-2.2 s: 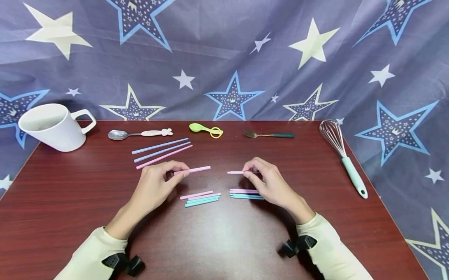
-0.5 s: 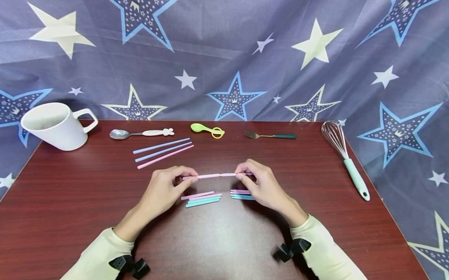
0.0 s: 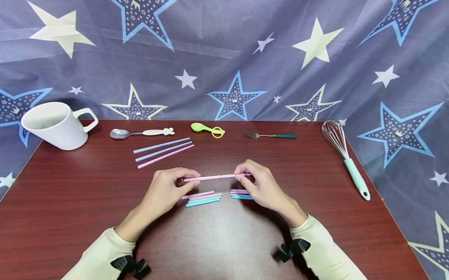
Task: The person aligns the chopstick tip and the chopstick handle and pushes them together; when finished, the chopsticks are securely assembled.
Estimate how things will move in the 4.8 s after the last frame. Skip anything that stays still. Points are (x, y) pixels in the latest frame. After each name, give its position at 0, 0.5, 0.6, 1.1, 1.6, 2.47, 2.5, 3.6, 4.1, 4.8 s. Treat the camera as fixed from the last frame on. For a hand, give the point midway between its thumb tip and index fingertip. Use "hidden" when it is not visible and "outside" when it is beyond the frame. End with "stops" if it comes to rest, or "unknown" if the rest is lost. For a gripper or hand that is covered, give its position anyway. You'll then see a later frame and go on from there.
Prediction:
pink chopstick handle: (202, 178) (203, 178) (203, 178) (203, 180) (204, 180) (187, 174) (185, 174) (159, 165) stops
pink chopstick tip: (236, 176) (237, 176) (237, 176) (237, 175) (236, 175) (222, 170) (220, 170) (188, 155) stops
left hand: (195, 179) (197, 179) (197, 180) (197, 181) (200, 182) (180, 175) (179, 174) (153, 165) (151, 166) (156, 166)
right hand: (231, 176) (230, 177) (230, 177) (231, 177) (231, 176) (240, 171) (240, 171) (242, 192) stops

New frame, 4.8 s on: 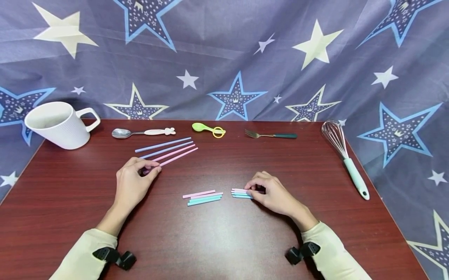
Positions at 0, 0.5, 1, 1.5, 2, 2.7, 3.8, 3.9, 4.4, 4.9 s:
pink chopstick handle: (199, 194) (199, 194) (199, 195) (198, 195) (198, 195) (194, 182) (198, 180) (199, 180) (202, 182) (202, 183)
pink chopstick tip: (247, 190) (247, 190) (247, 191) (248, 192) (247, 190) (249, 178) (237, 178) stops
left hand: (157, 166) (195, 190) (197, 194) (196, 195) (196, 193) (192, 182) (196, 180) (197, 180) (200, 182) (201, 183)
right hand: (242, 191) (242, 191) (242, 191) (242, 192) (242, 190) (243, 178) (230, 178) (229, 179) (228, 180) (226, 182)

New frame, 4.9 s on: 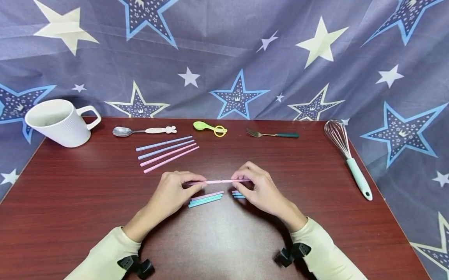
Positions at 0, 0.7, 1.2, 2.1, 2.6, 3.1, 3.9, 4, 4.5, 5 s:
pink chopstick handle: (203, 183) (205, 183) (207, 183) (206, 183) (185, 182) (173, 177) (165, 171) stops
pink chopstick tip: (237, 180) (237, 181) (238, 181) (237, 179) (219, 173) (203, 164) (191, 157) stops
pink chopstick tip: (239, 191) (239, 191) (239, 191) (239, 191) (239, 191) (239, 191) (239, 191) (239, 191) (239, 191) (252, 191)
left hand: (203, 182) (204, 185) (204, 186) (197, 185) (174, 183) (164, 177) (154, 174) (154, 173) (183, 183) (206, 196)
right hand: (228, 181) (228, 182) (229, 182) (229, 181) (239, 180) (240, 192) stops

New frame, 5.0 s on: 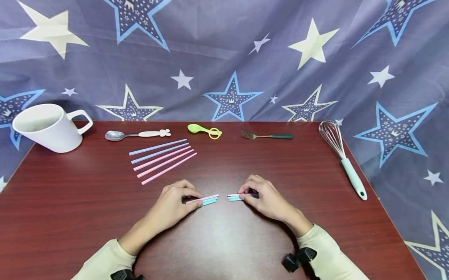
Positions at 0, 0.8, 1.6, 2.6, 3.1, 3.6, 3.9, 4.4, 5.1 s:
pink chopstick handle: (203, 198) (200, 198) (195, 180) (198, 182) (198, 182) (198, 183) stops
pink chopstick tip: (243, 195) (243, 193) (247, 176) (233, 180) stops
left hand: (200, 199) (196, 197) (190, 181) (194, 182) (194, 183) (196, 183) (197, 184) (198, 185) (191, 187)
right hand: (235, 194) (236, 192) (239, 175) (226, 180) (226, 180) stops

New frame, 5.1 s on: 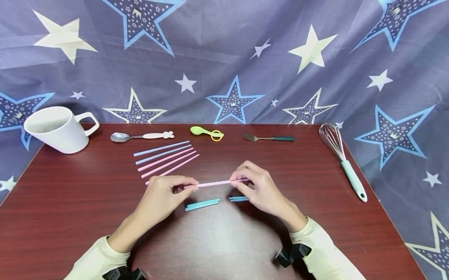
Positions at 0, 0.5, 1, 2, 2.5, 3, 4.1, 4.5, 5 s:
pink chopstick handle: (201, 185) (197, 188) (177, 186) (163, 180) stops
pink chopstick tip: (234, 181) (231, 182) (210, 175) (192, 164) stops
teal chopstick handle: (203, 202) (203, 202) (203, 202) (203, 202) (203, 202) (203, 202) (201, 203) (201, 197) (197, 182)
teal chopstick tip: (243, 198) (243, 198) (243, 198) (243, 198) (243, 198) (243, 198) (245, 196) (247, 193) (249, 178)
left hand: (194, 186) (178, 190) (166, 187) (153, 185) (154, 184) (190, 197) (197, 204) (196, 198) (192, 183)
right hand: (226, 183) (228, 182) (238, 189) (237, 197) (237, 196) (238, 196) (238, 196) (239, 192) (243, 179)

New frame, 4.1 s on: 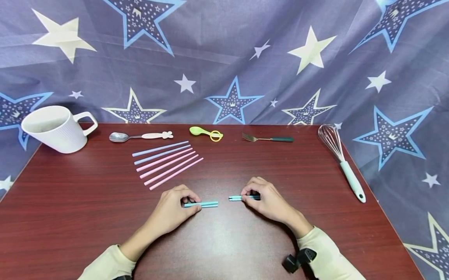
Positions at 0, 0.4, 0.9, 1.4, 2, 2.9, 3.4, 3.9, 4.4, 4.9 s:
teal chopstick handle: (201, 204) (200, 198) (197, 182) (197, 177) (201, 180) (201, 181) (201, 182) (202, 183) (199, 185) (194, 190)
teal chopstick tip: (244, 197) (246, 194) (248, 179) (241, 174) (237, 177) (235, 180) (235, 180) (234, 180) (232, 182) (230, 184)
left hand: (196, 204) (195, 198) (191, 183) (192, 179) (196, 181) (196, 181) (197, 182) (197, 183) (193, 186) (176, 192)
right hand: (237, 197) (239, 192) (242, 179) (235, 174) (230, 177) (227, 180) (227, 181) (226, 181) (225, 183) (223, 185)

